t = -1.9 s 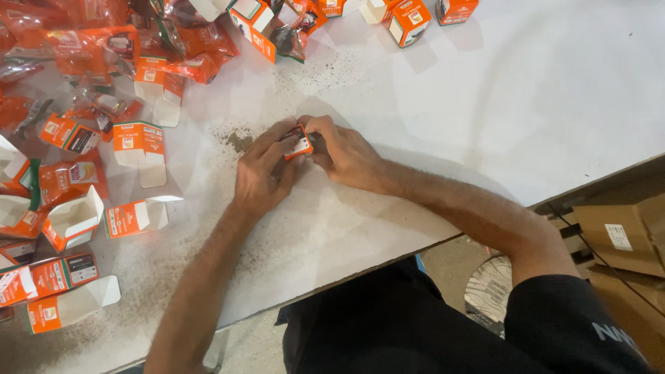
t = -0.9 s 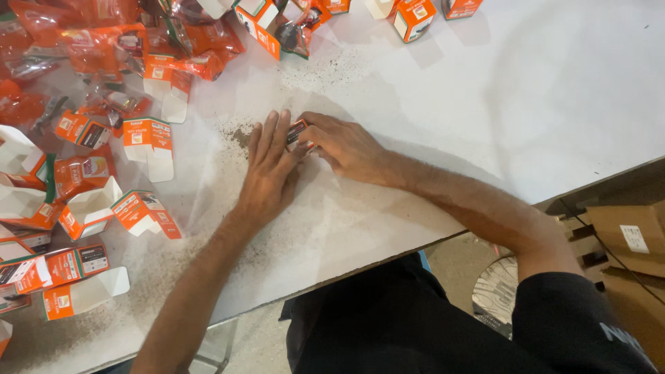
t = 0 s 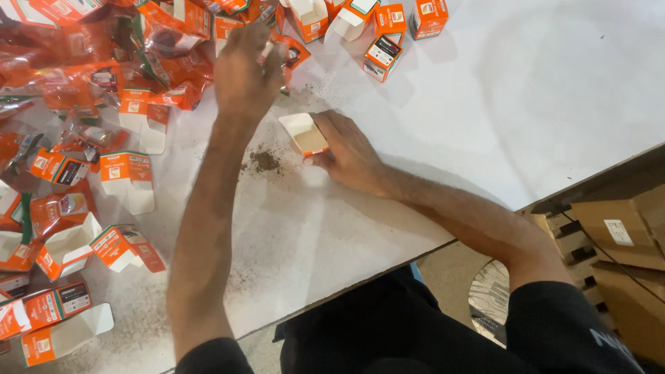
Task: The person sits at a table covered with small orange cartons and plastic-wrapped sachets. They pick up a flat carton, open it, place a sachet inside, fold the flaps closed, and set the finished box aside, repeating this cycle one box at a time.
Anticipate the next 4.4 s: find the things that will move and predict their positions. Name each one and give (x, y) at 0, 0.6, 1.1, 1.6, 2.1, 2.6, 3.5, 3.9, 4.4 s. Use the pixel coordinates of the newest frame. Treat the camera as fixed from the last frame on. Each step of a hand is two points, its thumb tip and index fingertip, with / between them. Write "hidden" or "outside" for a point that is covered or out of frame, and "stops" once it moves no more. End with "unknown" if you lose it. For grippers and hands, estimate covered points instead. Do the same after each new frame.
small orange carton: (306, 135) (287, 158) (280, 154) (273, 155) (279, 164) (281, 159) (359, 35) stops
small orange carton: (226, 33) (226, 33) (226, 33) (226, 33) (226, 33) (226, 33) (283, 125) (283, 143) (291, 151)
orange plastic sachet: (287, 54) (264, 169) (281, 157) (274, 155) hidden hidden hidden hidden hidden
orange plastic sachet: hidden hidden hidden hidden hidden hidden (180, 70) (223, 128) (277, 157)
left hand: (281, 47)/(269, 38) (258, 169)/(253, 175) (271, 159)/(254, 137) (258, 158)/(271, 146) (285, 177)/(282, 155) (291, 184)/(285, 166) (205, 110)/(201, 84) (221, 157)/(210, 129) (293, 173)/(276, 155)
right hand: (308, 163)/(310, 121) (288, 184)/(287, 140) (295, 181)/(287, 138) (298, 173)/(279, 148) (298, 170)/(294, 136) (300, 174)/(283, 157) (300, 150)/(297, 112) (295, 163)/(288, 126) (302, 173)/(285, 140)

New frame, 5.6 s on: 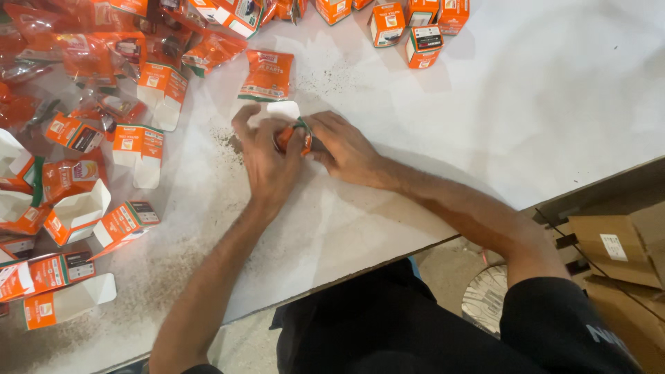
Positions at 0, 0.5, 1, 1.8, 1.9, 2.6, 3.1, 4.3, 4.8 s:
small orange carton: (295, 135) (290, 135) (291, 133) (299, 137) (303, 137) (301, 138) (424, 30) (450, 26) (450, 26)
small orange carton: hidden hidden hidden hidden hidden hidden (330, 0) (306, 123) (303, 122)
orange plastic sachet: (267, 76) (267, 76) (267, 76) (267, 76) (267, 76) (267, 76) (267, 76) (299, 130) (300, 125)
left hand: (296, 132)/(285, 125) (293, 137)/(292, 123) (295, 135)/(297, 123) (293, 143)/(290, 135) (295, 148)/(293, 142) (304, 166)/(298, 147) (323, 71)/(324, 38) (298, 140)/(301, 122) (305, 127)/(305, 123)
right hand: (311, 159)/(300, 120) (312, 157)/(302, 120) (313, 154)/(303, 132) (310, 155)/(310, 131) (308, 156)/(311, 130) (304, 160)/(294, 122) (398, 51)/(417, 8) (312, 153)/(305, 123) (308, 151)/(303, 107)

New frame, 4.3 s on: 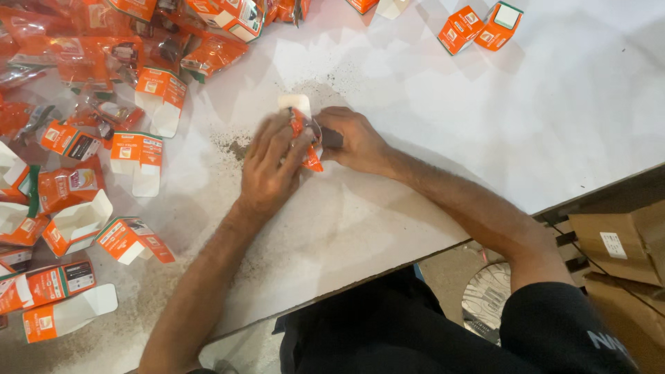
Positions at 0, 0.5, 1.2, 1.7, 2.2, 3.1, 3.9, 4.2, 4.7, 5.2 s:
small orange carton: (312, 129) (308, 128) (296, 130) (307, 137) (309, 138) (414, 7) hidden hidden hidden hidden
small orange carton: (160, 99) (160, 99) (160, 99) (160, 99) (160, 99) (306, 125) (313, 129) (306, 127) (299, 129) (297, 126)
orange plastic sachet: (306, 140) (306, 133) (294, 131) hidden hidden hidden hidden hidden hidden hidden
orange plastic sachet: (213, 55) (213, 55) (213, 55) (213, 55) (213, 55) (224, 47) (301, 127) stops
left hand: (303, 147)/(307, 130) (310, 133)/(310, 128) (295, 137)/(297, 125) (300, 141)/(302, 116) (313, 156)/(305, 145) (224, 51)/(216, 21) (307, 148)/(302, 122) (305, 122)/(298, 125) (296, 124)/(294, 124) (296, 130)/(282, 115)
right hand: (317, 159)/(310, 128) (314, 156)/(308, 112) (319, 154)/(302, 126) (318, 152)/(315, 129) (314, 153)/(309, 123) (312, 147)/(309, 111) (309, 161)/(309, 119) (312, 159)/(308, 116) (309, 158)/(309, 114) (310, 152)/(310, 107)

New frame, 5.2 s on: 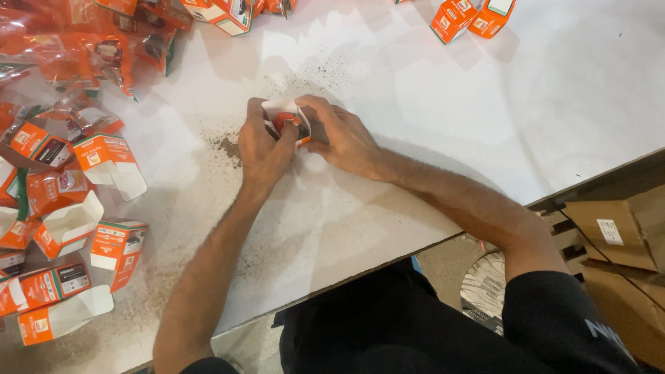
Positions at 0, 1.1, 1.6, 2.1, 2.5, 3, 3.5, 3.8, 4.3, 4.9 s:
small orange carton: (288, 122) (299, 129) (370, 26) (401, 5) stops
small orange carton: hidden (229, 9) (229, 9) (331, 78) (317, 93) (310, 125) (294, 122) (285, 122) (285, 124) (291, 125)
orange plastic sachet: hidden hidden hidden outside (261, 69) (293, 126) (287, 124) (287, 121) hidden hidden
left hand: (288, 126)/(273, 111) (295, 138)/(289, 130) (231, 35)/outside outside (266, 87)/(268, 54) (296, 141)/(292, 121) (284, 127)/(278, 113) (287, 114)/(275, 109) (277, 113)/(275, 119) (289, 138)/(285, 127)
right hand: (302, 148)/(301, 103) (303, 146)/(304, 114) (333, 84)/(354, 33) (321, 98)/(337, 56) (317, 118)/(316, 76) (303, 145)/(296, 106) (300, 149)/(295, 101) (303, 142)/(298, 97) (304, 145)/(285, 118) (296, 143)/(299, 109)

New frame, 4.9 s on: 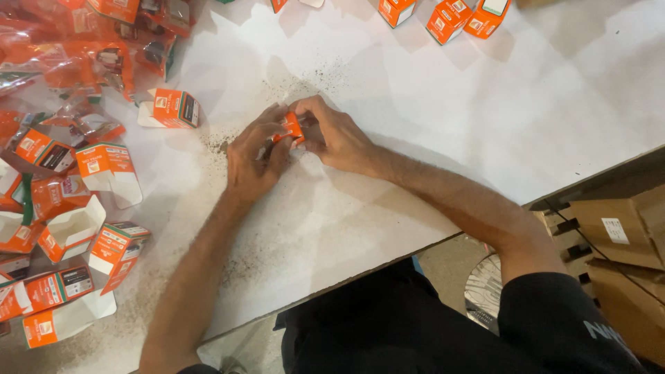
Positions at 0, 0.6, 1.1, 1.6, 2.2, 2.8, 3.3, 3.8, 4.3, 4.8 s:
small orange carton: (290, 128) (359, 32) (373, 4) stops
small orange carton: (173, 108) (177, 106) (302, 106) (301, 118) (296, 123) (290, 124) (291, 126) (323, 97) outside outside
small orange carton: hidden hidden hidden hidden hidden hidden hidden hidden outside (311, 90)
orange plastic sachet: hidden hidden hidden (268, 131) (295, 126) (290, 125) hidden hidden hidden hidden
left hand: (288, 140)/(284, 129) (206, 117)/(165, 86) (165, 60)/(173, 17) (268, 136)/(258, 125) (284, 121)/(269, 105) (281, 119)/(276, 118) (290, 138)/(286, 122) (285, 123)/(286, 107) outside (204, 18)/outside
right hand: (295, 145)/(298, 112) (322, 97)/(328, 53) (302, 127)/(308, 82) (300, 145)/(299, 105) (306, 147)/(302, 101) (301, 146)/(288, 118) (299, 144)/(299, 109) (324, 118)/(324, 97) (362, 81)/(368, 33) (312, 113)/(314, 78)

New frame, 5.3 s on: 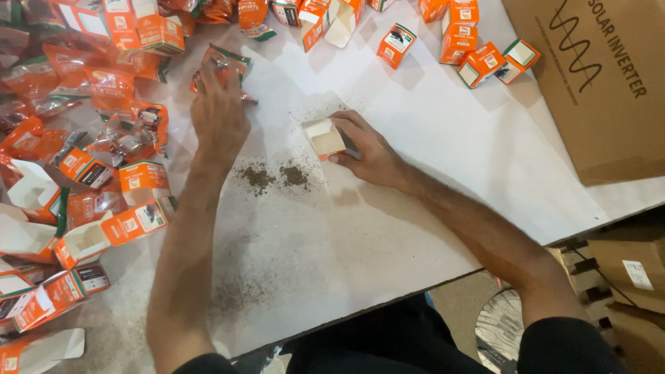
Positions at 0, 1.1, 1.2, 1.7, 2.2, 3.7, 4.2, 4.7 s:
small orange carton: (326, 139) (314, 149) (313, 149) (309, 151) (316, 155) (423, 61) stops
small orange carton: (137, 221) (137, 221) (137, 221) (137, 221) (137, 221) (312, 141) (319, 153) (317, 151)
orange plastic sachet: (216, 85) (314, 147) (311, 145) (309, 151) hidden hidden hidden hidden
orange plastic sachet: (228, 62) (222, 80) (222, 80) (222, 80) (222, 80) (230, 70) (288, 165) (305, 150)
left hand: (246, 90)/(237, 67) (310, 138)/(309, 132) (308, 137)/(307, 135) (296, 141)/(300, 143) (318, 170)/(316, 148) (244, 78)/(230, 40) (297, 166)/(277, 165) (308, 157)/(306, 153)
right hand: (331, 158)/(327, 121) (323, 173)/(325, 132) (324, 172)/(319, 134) (323, 171)/(313, 139) (322, 170)/(333, 145) (317, 160)/(319, 117) (317, 177)/(306, 143) (317, 180)/(308, 139)

